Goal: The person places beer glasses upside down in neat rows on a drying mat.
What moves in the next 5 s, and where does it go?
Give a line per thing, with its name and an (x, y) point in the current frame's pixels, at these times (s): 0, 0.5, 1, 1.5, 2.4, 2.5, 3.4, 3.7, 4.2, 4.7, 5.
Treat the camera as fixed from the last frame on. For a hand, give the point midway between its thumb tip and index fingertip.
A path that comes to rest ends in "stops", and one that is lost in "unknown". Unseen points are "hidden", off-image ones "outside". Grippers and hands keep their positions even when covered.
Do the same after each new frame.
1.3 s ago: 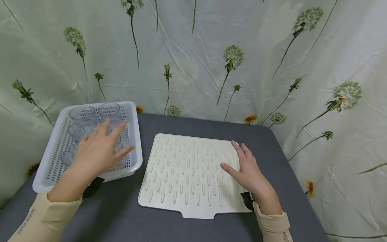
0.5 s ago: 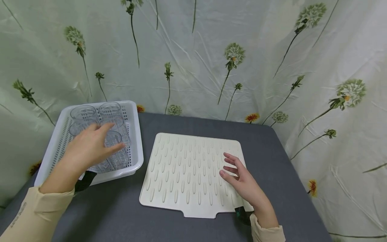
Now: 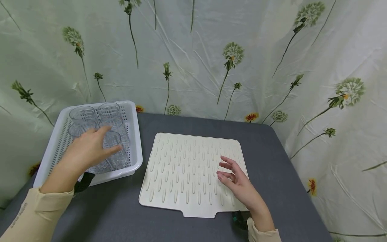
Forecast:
clear beer glass with handle: (116, 151) (116, 150) (116, 148) (114, 143) (119, 134) (123, 136) (156, 149) (166, 156) (185, 168) (191, 173) (190, 173)
left hand: (111, 138) (110, 140) (109, 139) (107, 133) (102, 130) (105, 131) (135, 146) (146, 152) (161, 162) (167, 168) (166, 169)
right hand: (217, 168) (214, 170) (212, 172) (211, 172) (209, 171) stops

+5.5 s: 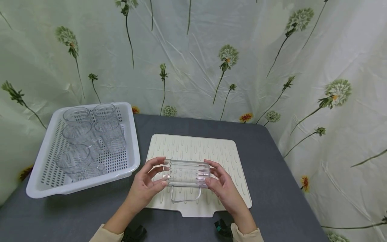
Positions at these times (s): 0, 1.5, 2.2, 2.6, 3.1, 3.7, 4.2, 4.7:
clear beer glass with handle: (187, 173) (186, 164) (187, 150) (185, 142) (180, 136) (174, 136) (170, 135) (167, 134)
left hand: (164, 171) (163, 172) (166, 178) (168, 180) (165, 178) (163, 176) stops
right hand: (203, 171) (197, 156) (196, 141) (189, 134) (180, 129) (173, 126) (169, 124) (164, 123)

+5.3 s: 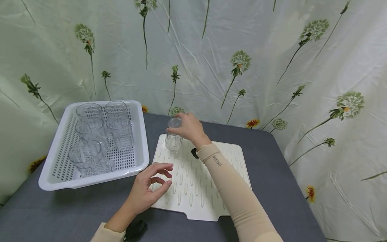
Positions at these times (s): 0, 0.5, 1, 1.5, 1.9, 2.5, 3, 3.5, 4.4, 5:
left hand: (170, 176) (170, 176) (162, 173) (155, 170) (148, 166) (132, 159) (116, 151) (98, 144) (92, 143) (92, 146)
right hand: (169, 124) (168, 123) (168, 123) (168, 123) (168, 123) (169, 123) (170, 123) (175, 121) (189, 125) (195, 129)

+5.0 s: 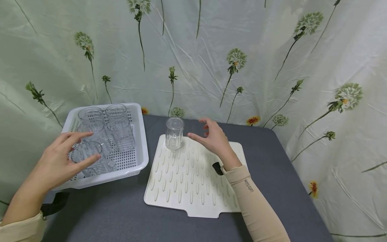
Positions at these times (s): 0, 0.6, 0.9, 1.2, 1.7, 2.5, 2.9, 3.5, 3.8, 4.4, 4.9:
clear beer glass with handle: (90, 159) (90, 159) (90, 159) (90, 159) (90, 159) (90, 159) (89, 159) (87, 160) (89, 159) (97, 159) (102, 157)
left hand: (93, 147) (92, 148) (93, 149) (94, 150) (93, 151) (91, 154) (90, 154) (85, 156) (83, 156) (78, 153) (78, 150)
right hand: (192, 128) (195, 132) (197, 133) (199, 136) (204, 143) (203, 153) (201, 156) (200, 157) stops

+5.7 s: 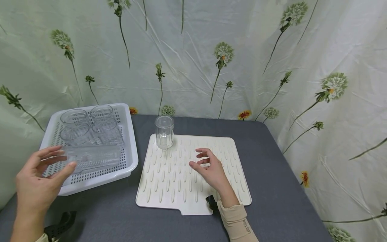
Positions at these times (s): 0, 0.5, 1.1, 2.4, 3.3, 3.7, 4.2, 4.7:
clear beer glass with handle: (93, 157) (97, 155) (105, 154) (127, 153) (156, 161) (164, 165) (171, 168) (173, 170)
left hand: (63, 155) (69, 153) (78, 153) (101, 153) (132, 160) (140, 164) (148, 169) (150, 171)
right hand: (191, 158) (191, 157) (190, 157) (186, 157) (185, 158) stops

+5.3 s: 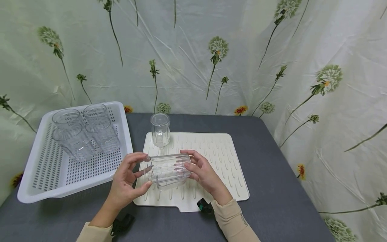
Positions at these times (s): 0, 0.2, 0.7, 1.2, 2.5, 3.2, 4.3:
clear beer glass with handle: (170, 169) (170, 168) (172, 167) (173, 166) (177, 157) (180, 151) (185, 144)
left hand: (146, 171) (146, 170) (149, 171) (152, 171) (135, 165) (122, 161) (106, 154)
right hand: (179, 158) (180, 158) (182, 157) (184, 157) (190, 148) (191, 143) (193, 134)

